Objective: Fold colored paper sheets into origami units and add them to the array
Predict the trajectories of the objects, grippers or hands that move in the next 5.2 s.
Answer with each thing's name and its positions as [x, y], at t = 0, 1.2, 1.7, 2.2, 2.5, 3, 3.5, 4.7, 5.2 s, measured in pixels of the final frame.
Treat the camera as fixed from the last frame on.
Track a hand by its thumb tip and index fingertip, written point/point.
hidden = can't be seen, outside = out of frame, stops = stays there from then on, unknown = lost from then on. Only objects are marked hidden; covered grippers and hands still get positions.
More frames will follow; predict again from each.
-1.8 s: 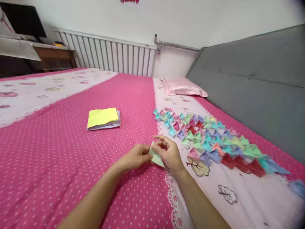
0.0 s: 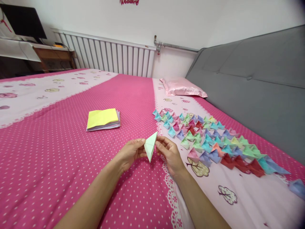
light green origami paper: [151, 146] [155, 150] [150, 151] [151, 151] [151, 155] [152, 151] [153, 150] [150, 145] [149, 148]
left hand: [146, 141]/[151, 143] [153, 143]/[157, 148] [149, 140]/[153, 140] [155, 154]/[152, 137] [155, 157]/[152, 137] [157, 153]/[150, 161] [160, 161]/[155, 163] [152, 142]/[153, 150] [150, 140]/[152, 147]
right hand: [156, 143]/[155, 138] [154, 147]/[151, 143] [156, 152]/[147, 144] [152, 148]/[151, 138] [151, 150]/[150, 148] [154, 144]/[155, 144] [156, 142]/[157, 143] [151, 148]/[152, 141] [149, 151]/[150, 152]

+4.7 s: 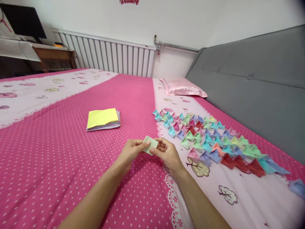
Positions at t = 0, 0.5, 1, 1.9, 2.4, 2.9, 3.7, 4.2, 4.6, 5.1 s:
light green origami paper: [150, 145] [149, 148] [149, 148] [147, 152] [148, 154] [152, 151] [151, 148] [152, 148] [153, 154] [156, 148]
left hand: [152, 142]/[153, 150] [150, 140]/[152, 147] [150, 140]/[151, 147] [150, 143]/[149, 150] [151, 143]/[152, 152] [152, 143]/[154, 152] [153, 142]/[156, 150] [153, 143]/[154, 150] [157, 151]/[154, 159] [154, 146]/[154, 151]
right hand: [151, 148]/[153, 141] [150, 151]/[150, 152] [154, 144]/[153, 150] [151, 158]/[146, 150] [149, 151]/[147, 149] [150, 149]/[154, 144] [155, 144]/[157, 147] [160, 139]/[156, 145] [154, 145]/[154, 146] [159, 141]/[159, 140]

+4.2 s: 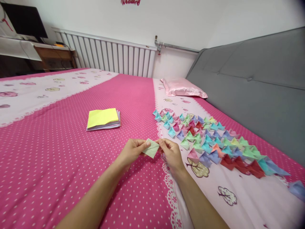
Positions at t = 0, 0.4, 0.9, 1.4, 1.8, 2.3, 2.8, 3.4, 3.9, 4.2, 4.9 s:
light green origami paper: [152, 148] [153, 154] [155, 148] [152, 146] [153, 149] [149, 151] [154, 138] [152, 143] [152, 138] stops
left hand: [153, 143]/[153, 150] [157, 151]/[154, 159] [154, 146]/[154, 151] [152, 144]/[151, 148] [153, 146]/[152, 151] [153, 146]/[151, 148] [154, 144]/[154, 141] [153, 146]/[155, 140] [153, 142]/[152, 144] [152, 141]/[152, 141] [152, 141]/[153, 135]
right hand: [160, 139]/[156, 145] [154, 146]/[154, 147] [159, 141]/[159, 141] [155, 145]/[155, 139] [154, 146]/[154, 141] [153, 148]/[154, 148] [157, 143]/[157, 140] stops

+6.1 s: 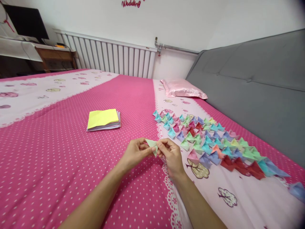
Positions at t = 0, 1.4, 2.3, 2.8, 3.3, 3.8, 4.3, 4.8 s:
left hand: [158, 148]/[157, 146] [156, 147]/[157, 140] [147, 149]/[155, 142] [151, 149]/[154, 137] [158, 153]/[153, 149] [159, 154]/[154, 156] [157, 149]/[151, 150] [155, 146]/[154, 144]
right hand: [158, 142]/[157, 144] [159, 142]/[158, 143] [153, 144]/[153, 143] [152, 147]/[153, 142] [153, 145]/[155, 149] [158, 143]/[158, 150] [154, 146]/[153, 144] [153, 147]/[153, 145]

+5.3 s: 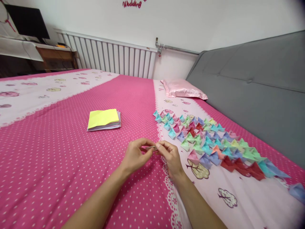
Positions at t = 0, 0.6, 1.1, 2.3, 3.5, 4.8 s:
left hand: [155, 148]/[156, 147] [154, 148]/[155, 147] [148, 144]/[151, 140] [150, 146]/[153, 144] [150, 144]/[148, 141] [151, 144]/[148, 141]
right hand: [157, 144]/[155, 146] [157, 145]/[154, 147] [160, 144]/[157, 142] [153, 149]/[151, 149] [151, 151]/[152, 145] [150, 152]/[150, 145]

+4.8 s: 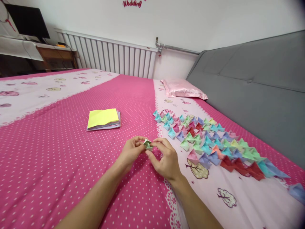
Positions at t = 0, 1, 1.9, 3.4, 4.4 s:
light green origami paper: [148, 144] [147, 148] [151, 145] [147, 144] [154, 134]
left hand: [151, 144]/[148, 141] [148, 148]/[151, 146] [155, 146]/[156, 144] [148, 144]/[150, 143] [137, 135]/[138, 134]
right hand: [149, 152]/[149, 145] [149, 153]/[147, 147] [150, 150]/[149, 150] [149, 151]/[153, 139] [160, 139]/[159, 139]

